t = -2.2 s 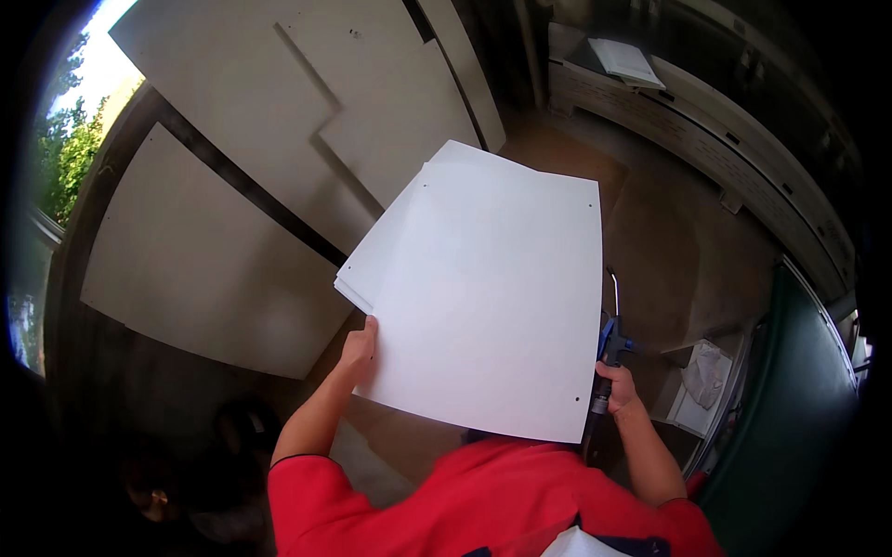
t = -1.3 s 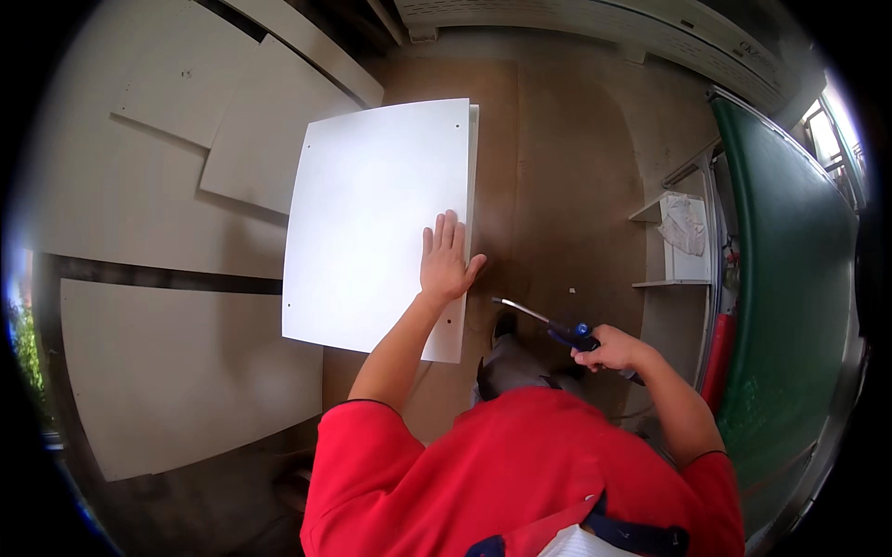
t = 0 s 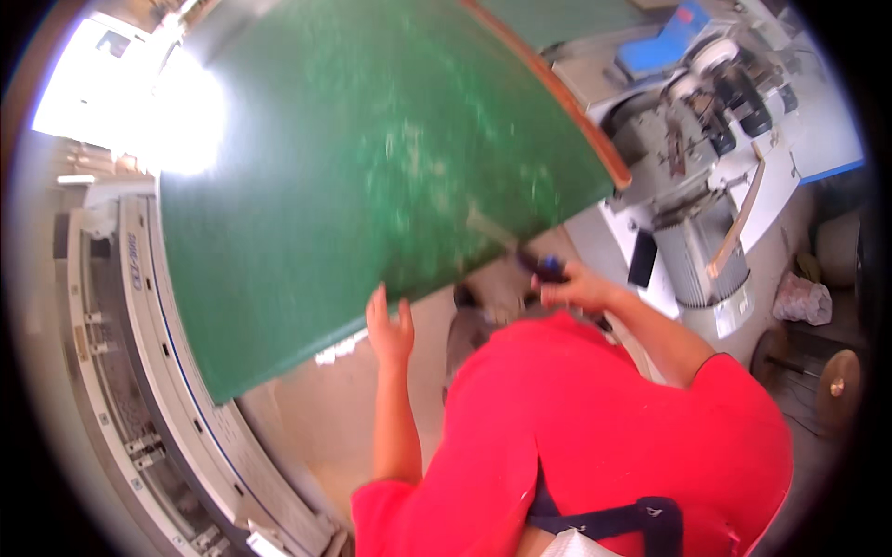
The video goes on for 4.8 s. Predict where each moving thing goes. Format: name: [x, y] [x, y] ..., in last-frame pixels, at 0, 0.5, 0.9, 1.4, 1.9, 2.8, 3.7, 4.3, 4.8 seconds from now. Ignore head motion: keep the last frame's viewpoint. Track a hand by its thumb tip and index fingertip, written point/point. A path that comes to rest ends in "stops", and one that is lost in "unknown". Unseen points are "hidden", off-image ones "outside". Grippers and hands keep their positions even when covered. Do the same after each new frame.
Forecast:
blue and black air blow gun: [541, 265] [549, 298] [589, 301] [590, 312] [615, 246] [615, 178] [467, 317] [272, 426] [251, 456]
small white labeled panel: hidden hidden hidden hidden hidden [582, 114] [271, 291] [252, 482] [273, 540]
left hand: [403, 304]/[383, 287] [390, 294]/[370, 274] [408, 303]/[383, 283] [388, 318]/[366, 300] [464, 173]/[445, 142] [559, 179]/[533, 137] [318, 286]/[346, 277] [282, 473]/[285, 464] [297, 555]/[300, 545]
right hand: [543, 292]/[537, 286] [540, 319]/[538, 313] [574, 320]/[571, 309] [576, 328]/[571, 317] [604, 257]/[600, 277] [597, 181]/[598, 190] [485, 350]/[475, 335] [287, 437]/[285, 433] [259, 461]/[260, 459]

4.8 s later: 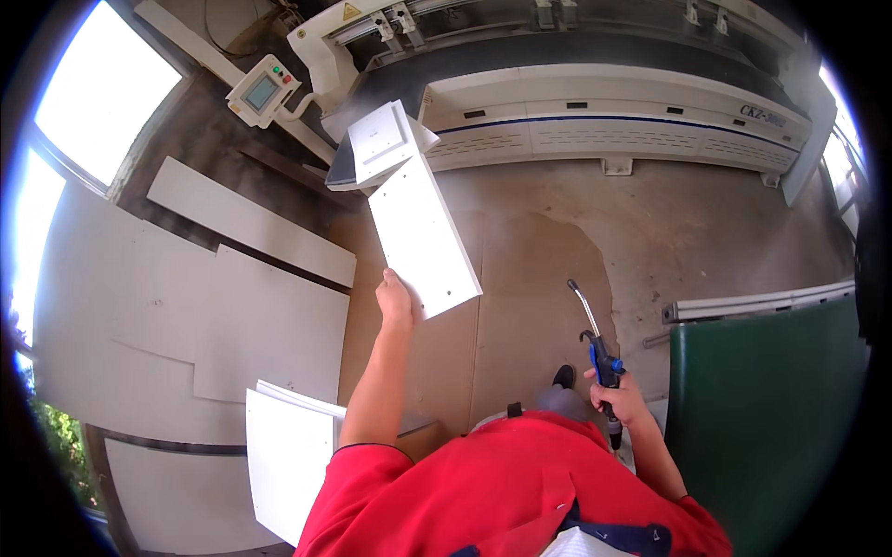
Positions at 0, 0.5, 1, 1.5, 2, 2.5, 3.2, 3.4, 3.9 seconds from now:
blue and black air blow gun: [604, 362] [572, 227] [550, 189] [568, 170] [480, 124] [407, 132] [570, 70] [610, 65] [649, 88]
small white labeled panel: [424, 237] [384, 159] [386, 154] [388, 150] [390, 146] [392, 140] [536, 44] [576, 32] [603, 31]
small white labeled panel: [379, 136] [379, 136] hidden hidden hidden hidden [500, 63] [538, 70] [569, 44]
left hand: [386, 271]/[403, 276] [356, 170]/[363, 181] [474, 90]/[464, 96] [491, 83]/[477, 83] [379, 153]/[366, 164] [383, 158]/[367, 170] [495, 73]/[500, 84] [523, 64]/[524, 75] [573, 34]/[569, 34]
right hand: [594, 385]/[591, 373] [561, 241]/[563, 235] [530, 201]/[540, 206] [551, 182]/[558, 185] [476, 131]/[485, 136] [410, 140]/[416, 143] [559, 75]/[564, 79] [599, 69]/[604, 73] [641, 85]/[645, 91]

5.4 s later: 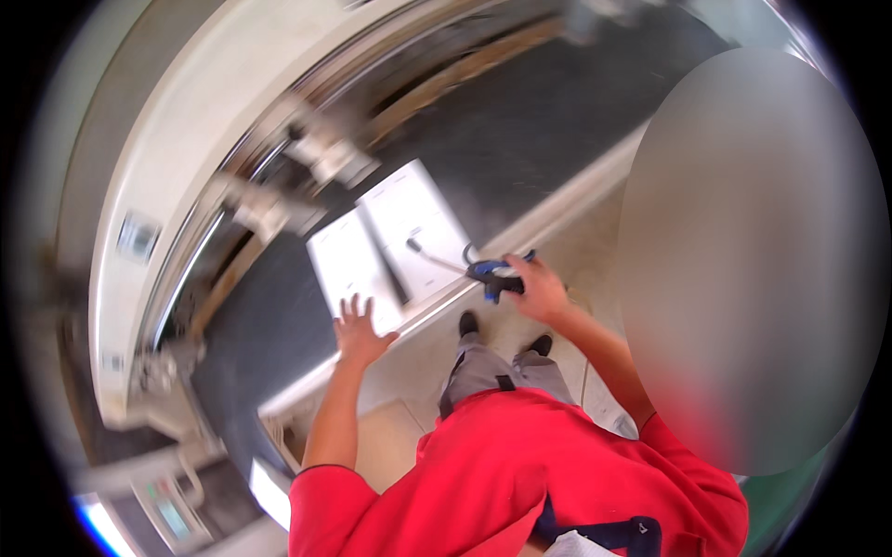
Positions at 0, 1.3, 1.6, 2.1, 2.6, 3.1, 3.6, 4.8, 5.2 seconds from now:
blue and black air blow gun: [492, 276] [426, 225] [423, 228] [520, 134] [522, 97] [581, 489] outside outside outside
small white labeled panel: [415, 230] [356, 204] [359, 205] [383, 203] [385, 205] hidden hidden hidden hidden
small white labeled panel: [354, 272] [354, 245] [353, 246] [349, 242] [348, 247] hidden hidden hidden hidden
left hand: [393, 336]/[366, 300] [376, 292]/[368, 275] [375, 294]/[368, 276] [393, 247]/[342, 262] [391, 249]/[339, 266] [458, 271]/[428, 241] outside/[660, 556] outside/[739, 550] outside
right hand: [512, 294]/[508, 258] [454, 225]/[427, 204] [453, 227]/[427, 205] [515, 157]/[513, 167] [531, 98]/[505, 115] [579, 497]/[557, 502] outside outside outside

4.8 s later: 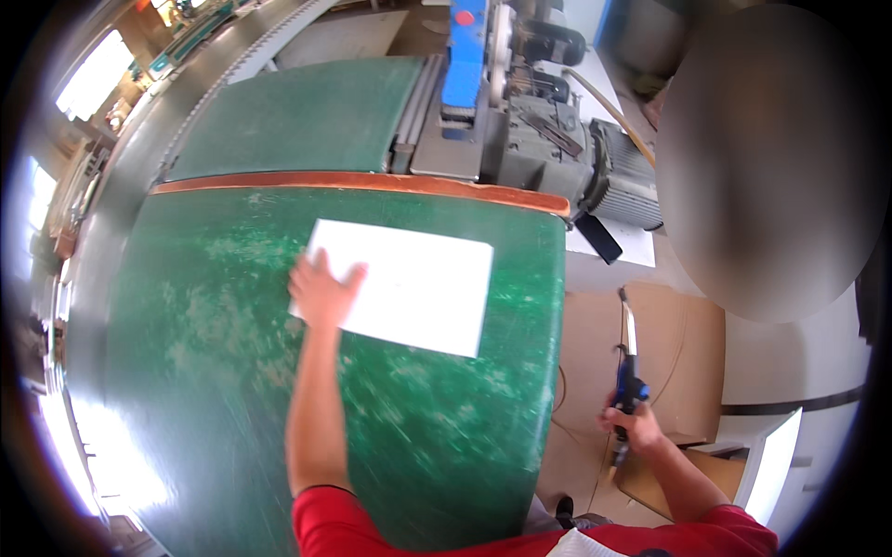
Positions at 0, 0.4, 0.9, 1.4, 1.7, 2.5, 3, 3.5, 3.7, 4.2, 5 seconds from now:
blue and black air blow gun: [627, 387] [629, 389] [745, 473] [724, 543] [742, 505] [688, 312] [650, 261] [564, 307] [594, 339] outside hidden
small white labeled panel: [396, 285] [520, 408] [671, 438] [735, 497] [738, 474] stops
small white labeled panel: hidden hidden hidden hidden hidden [411, 50] [404, 115] [519, 237] [620, 310] outside hidden
left hand: [365, 270]/[320, 252] [473, 390]/[422, 376] [670, 364]/[654, 371] [685, 411]/[673, 402] [571, 412]/[564, 415] [409, 223]/[392, 219] [381, 105]/[359, 96] [461, 307]/[415, 284] [516, 387]/[480, 365] [720, 478]/[727, 462] outside
right hand: [606, 412]/[611, 403] [599, 416]/[595, 398] [732, 481]/[728, 471] [737, 526]/[734, 527] [742, 495]/[737, 497] [678, 325]/[671, 321] [637, 279]/[636, 284] [545, 320]/[547, 315] [580, 366]/[580, 354] outside unknown

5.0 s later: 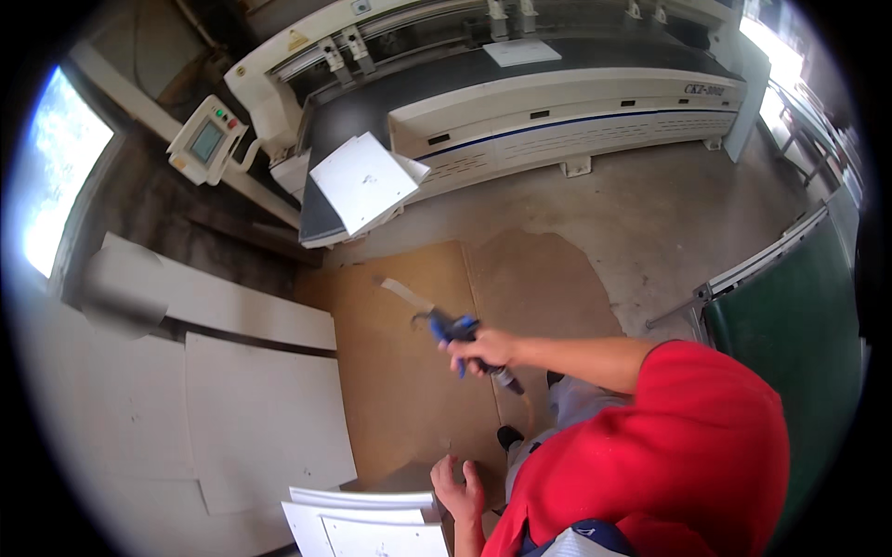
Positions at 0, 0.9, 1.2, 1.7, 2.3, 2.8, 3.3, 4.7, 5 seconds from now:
blue and black air blow gun: [454, 331] [621, 126] [628, 89] [588, 66] [558, 68] [573, 80] [578, 62] [555, 66] [554, 66]
small white labeled panel: [537, 52] [537, 52] [537, 52] [554, 49] [516, 61] [517, 58] [516, 55] stops
small white labeled panel: [506, 54] [506, 54] [512, 56] [531, 57] [531, 66] [544, 67] [550, 56] [537, 47] [538, 47]
left hand: [468, 463]/[455, 459] [535, 73]/[528, 68] [534, 65]/[529, 60] [550, 56]/[544, 51] [524, 76]/[510, 69] [534, 82]/[522, 74] [546, 68]/[529, 68] [522, 78]/[518, 69] [522, 78]/[519, 71]
right hand: [449, 343]/[455, 356] [620, 120]/[619, 135] [628, 81]/[626, 99] [584, 67]/[582, 71] [553, 64]/[550, 70] [570, 82]/[569, 85] [575, 64]/[578, 64] [566, 68]/[553, 62] [566, 69]/[553, 61]

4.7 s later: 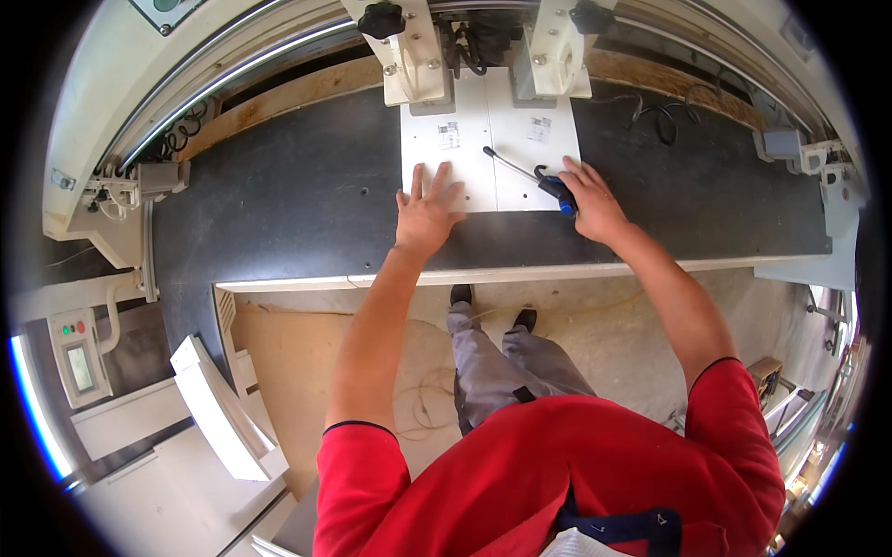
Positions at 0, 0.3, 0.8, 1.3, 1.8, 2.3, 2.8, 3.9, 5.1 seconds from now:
blue and black air blow gun: [557, 191] [554, 191] [568, 190] [633, 241] [809, 198] [720, 324] [575, 287] [506, 368] [677, 381]
left hand: [459, 217]/[458, 186] [457, 221]/[459, 192] [500, 193]/[433, 168] [504, 194]/[437, 165] [501, 194]/[435, 164] [496, 189]/[436, 164] [419, 406]/[402, 394] [404, 440]/[400, 437] [491, 189]/[416, 158]
right hand: [581, 209]/[561, 177] [578, 212]/[560, 176] [586, 213]/[581, 184] [614, 242]/[624, 217] [799, 184]/[779, 172] [714, 318]/[698, 326] [550, 289]/[557, 307] [492, 377]/[499, 380] [667, 382]/[662, 389]

